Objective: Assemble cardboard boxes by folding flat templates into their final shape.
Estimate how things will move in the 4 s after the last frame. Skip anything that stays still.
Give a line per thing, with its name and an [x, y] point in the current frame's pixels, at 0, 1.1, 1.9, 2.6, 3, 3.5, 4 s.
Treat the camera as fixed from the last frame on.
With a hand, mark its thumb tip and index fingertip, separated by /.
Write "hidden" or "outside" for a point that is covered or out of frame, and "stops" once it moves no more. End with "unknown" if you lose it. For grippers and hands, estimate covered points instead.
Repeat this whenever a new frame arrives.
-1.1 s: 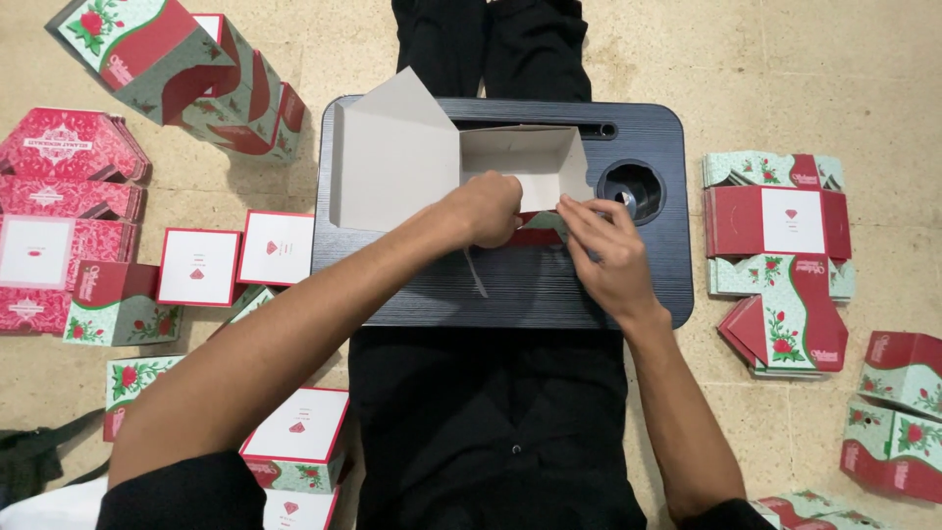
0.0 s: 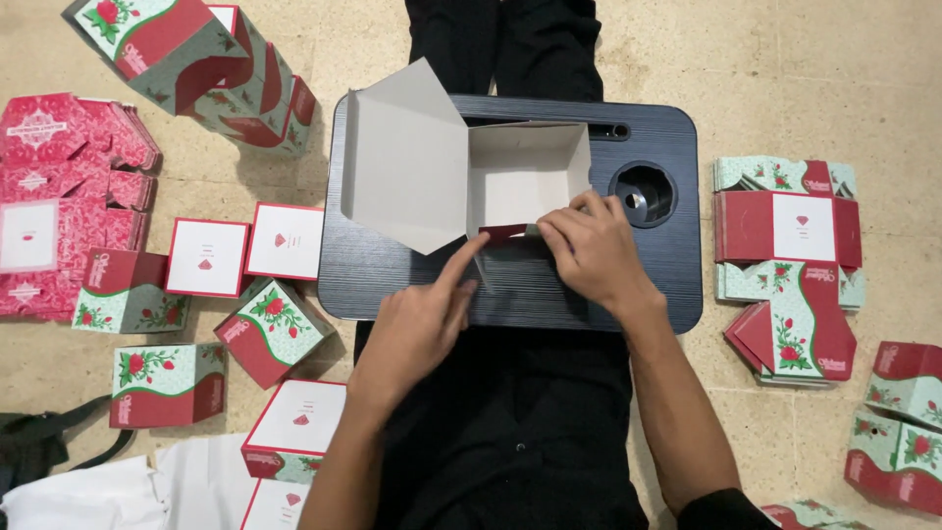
red and green floral cardboard box: [515, 180] [507, 179] [527, 207] stops
left hand: [464, 290]/[478, 231] [493, 238]/[489, 224] [476, 221]/[490, 190] [477, 218]/[486, 184] stops
right hand: [537, 225]/[543, 239] [535, 218]/[544, 242] [479, 320]/[468, 263] [580, 218]/[604, 192] [588, 209]/[605, 191] [580, 210]/[599, 193] [580, 210]/[605, 191]

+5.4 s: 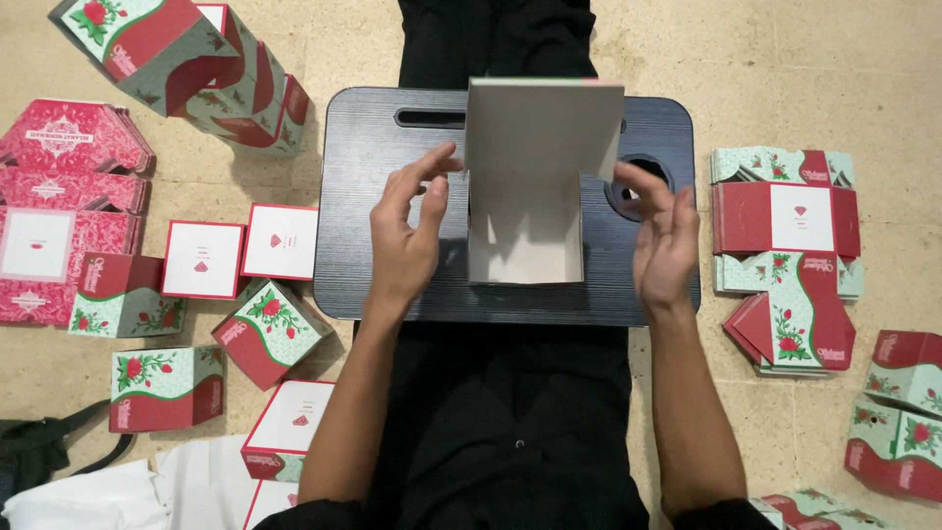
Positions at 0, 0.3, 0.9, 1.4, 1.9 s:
red and green floral cardboard box: [530, 191] [537, 219] [529, 212] stops
left hand: [438, 179]/[451, 142] [438, 244]/[460, 213] [486, 268]/[464, 223] [478, 266]/[481, 245] [476, 265]/[480, 245]
right hand: [695, 195]/[622, 161] [663, 240]/[618, 202] [581, 261]/[596, 222] [571, 262]/[582, 242] [574, 266]/[577, 248]

